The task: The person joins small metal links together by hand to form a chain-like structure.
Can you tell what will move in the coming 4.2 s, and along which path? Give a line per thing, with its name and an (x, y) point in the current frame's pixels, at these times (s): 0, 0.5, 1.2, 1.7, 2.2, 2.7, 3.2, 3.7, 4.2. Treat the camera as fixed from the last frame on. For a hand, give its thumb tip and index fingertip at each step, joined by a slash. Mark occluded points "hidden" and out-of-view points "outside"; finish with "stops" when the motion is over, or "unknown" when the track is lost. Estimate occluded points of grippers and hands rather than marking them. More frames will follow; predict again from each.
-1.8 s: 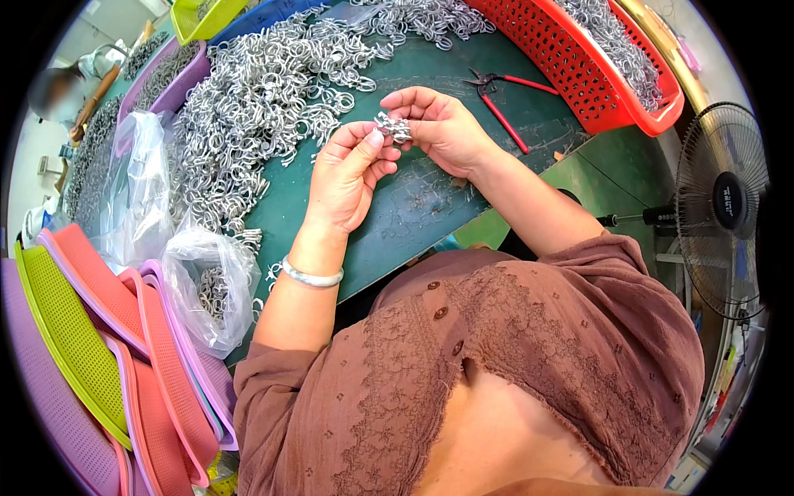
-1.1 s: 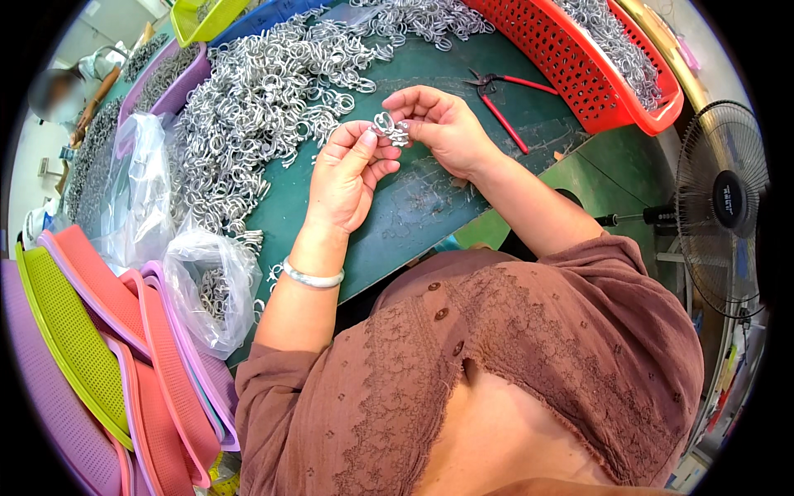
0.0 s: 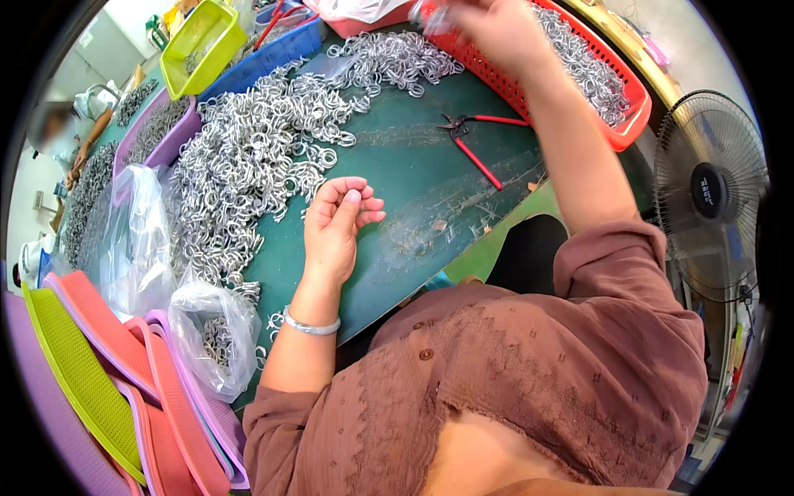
cluster of linked silver rings: hidden hidden hidden hidden (359, 168) (359, 175) (353, 196) (344, 216) (341, 246)
left hand: (354, 191)/(362, 183) (365, 196)/(371, 187) (381, 198)/(383, 192) (373, 192)/(375, 186) (363, 193)/(365, 187) (367, 207)/(359, 166) (331, 180)/(328, 173) (336, 227)/(333, 216) (345, 249)/(345, 228)
right hand: (454, 11)/outside (405, 26)/outside (391, 65)/(393, 32) (384, 125)/(366, 100) (398, 54)/(405, 27) (379, 109)/(363, 80) (465, 153)/(453, 121) (423, 183)/(406, 153) (385, 178)/(362, 159)

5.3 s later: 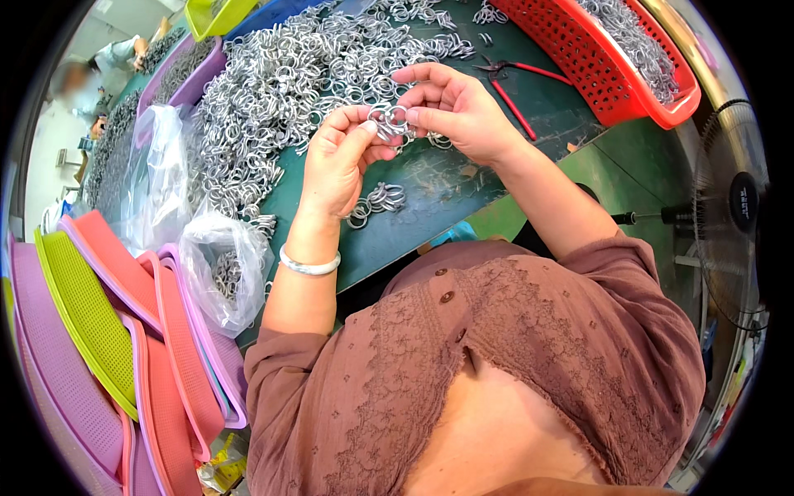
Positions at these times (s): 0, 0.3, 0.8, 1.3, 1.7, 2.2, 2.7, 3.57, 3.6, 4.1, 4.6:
right hand: (408, 112)/(394, 83) (406, 112)/(390, 93) (410, 110)/(396, 96) (410, 110)/(398, 95) (409, 109)/(400, 93) (407, 109)/(400, 94) (406, 114)/(399, 92) (410, 117)/(398, 99) (410, 117)/(398, 99) (406, 119)/(393, 110) (404, 119)/(393, 111)

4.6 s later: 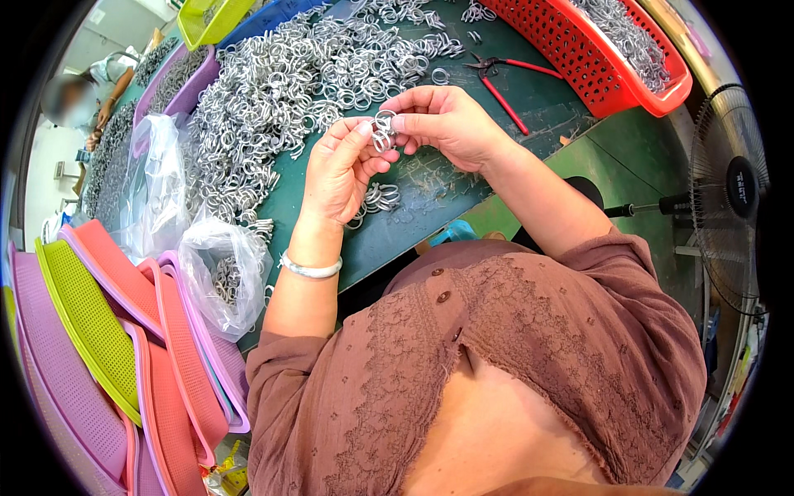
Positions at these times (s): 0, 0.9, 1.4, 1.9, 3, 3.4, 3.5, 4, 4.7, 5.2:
left hand: (361, 122)/(378, 122) (366, 130)/(378, 115) (377, 138)/(383, 115) (383, 143)/(378, 111) (386, 143)/(379, 122) (386, 143)/(376, 121) (386, 142)/(374, 120) (382, 141)/(371, 122) (381, 141)/(368, 123) (375, 139)/(366, 117)
right hand: (395, 119)/(384, 112) (401, 117)/(385, 103) (403, 116)/(387, 105) (409, 115)/(396, 100) (406, 130)/(390, 104) (403, 132)/(392, 114) (401, 133)/(393, 115) (401, 136)/(389, 112) (402, 135)/(386, 106) (401, 128)/(388, 104)

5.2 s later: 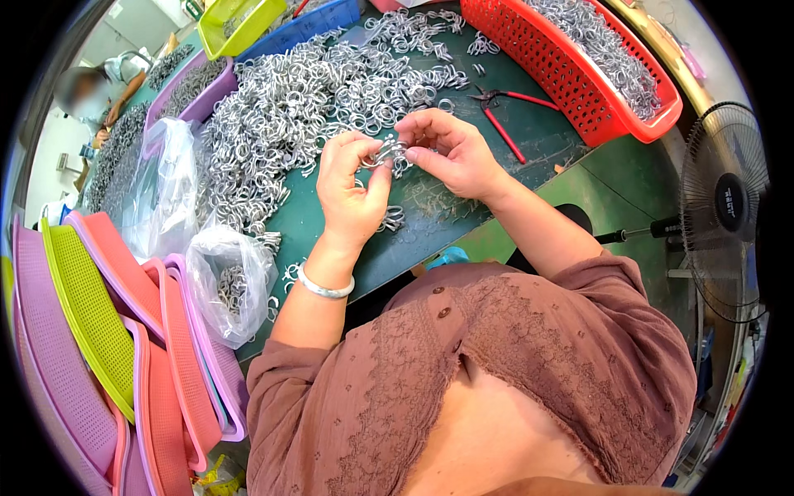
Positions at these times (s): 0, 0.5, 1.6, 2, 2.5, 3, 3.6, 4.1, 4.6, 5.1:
cluster of linked silver rings: hidden (441, 155) (429, 150) (409, 153) (411, 150) (411, 151) (412, 150) (421, 132) hidden hidden
left hand: (385, 163)/(379, 141) (383, 163)/(375, 143) (410, 172)/(401, 156) (403, 167)/(397, 158) (403, 169)/(396, 159) (399, 170)/(396, 157) (403, 169)/(401, 159) (401, 166)/(401, 152) (392, 163)/(390, 153) (392, 163)/(391, 152)
right hand: (410, 154)/(399, 130) outside (437, 157)/(418, 114) (423, 158)/(404, 121) (424, 159)/(411, 106) (426, 156)/(428, 90) (429, 155)/(427, 101) (436, 136)/(425, 111) outside (436, 126)/(423, 106)

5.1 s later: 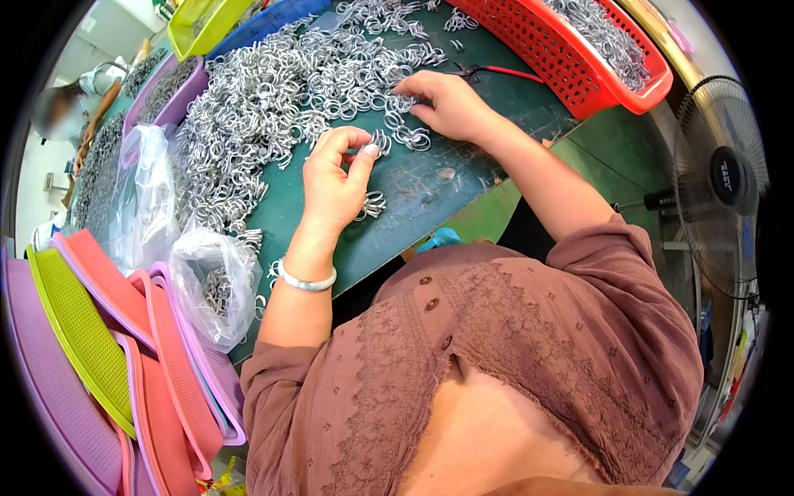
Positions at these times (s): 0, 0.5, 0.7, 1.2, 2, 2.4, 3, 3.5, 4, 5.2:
cluster of linked silver rings: (399, 103) (373, 135) (371, 136) (367, 136) (372, 132) (364, 136) (365, 135) (371, 135) (371, 137) (377, 139)
left hand: (369, 148)/(368, 137) (363, 143)/(360, 124) (360, 141)/(362, 126) (352, 137)/(358, 129) (371, 146)/(368, 125) (360, 141)/(361, 124) (367, 143)/(360, 126) (376, 148)/(358, 125) (378, 150)/(357, 127) (385, 153)/(370, 126)
right hand: (414, 106)/(398, 86) (391, 131)/(362, 89) (389, 134)/(363, 84) (387, 138)/(367, 87) (388, 123)/(376, 89) (386, 128)/(368, 95) (384, 139)/(366, 95) (388, 132)/(371, 94) (388, 137)/(370, 95) (389, 121)/(375, 113)

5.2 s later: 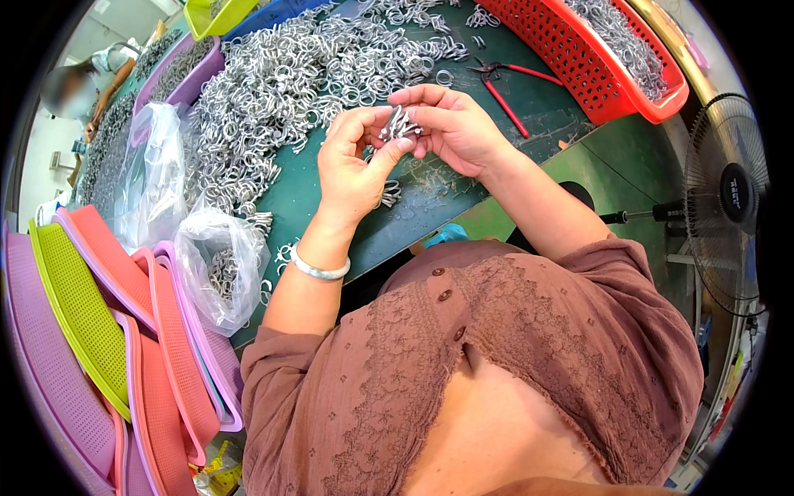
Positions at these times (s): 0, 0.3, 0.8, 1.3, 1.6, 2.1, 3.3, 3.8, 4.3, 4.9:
left hand: (404, 142)/(390, 114) (400, 140)/(391, 119) (399, 139)/(392, 122) (398, 139)/(394, 127) (384, 128)/(391, 123) (382, 128)/(386, 127) (378, 123)/(387, 126) (372, 121)/(382, 128) (366, 122)/(377, 125) (360, 119)/(369, 118)
right hand: (410, 110)/(396, 101) (412, 111)/(398, 106) (412, 110)/(396, 109) (412, 112)/(396, 114) (416, 108)/(401, 107) (413, 107)/(400, 105) (406, 115)/(392, 110) (396, 131)/(380, 109) (395, 121)/(382, 125) (391, 125)/(382, 133)

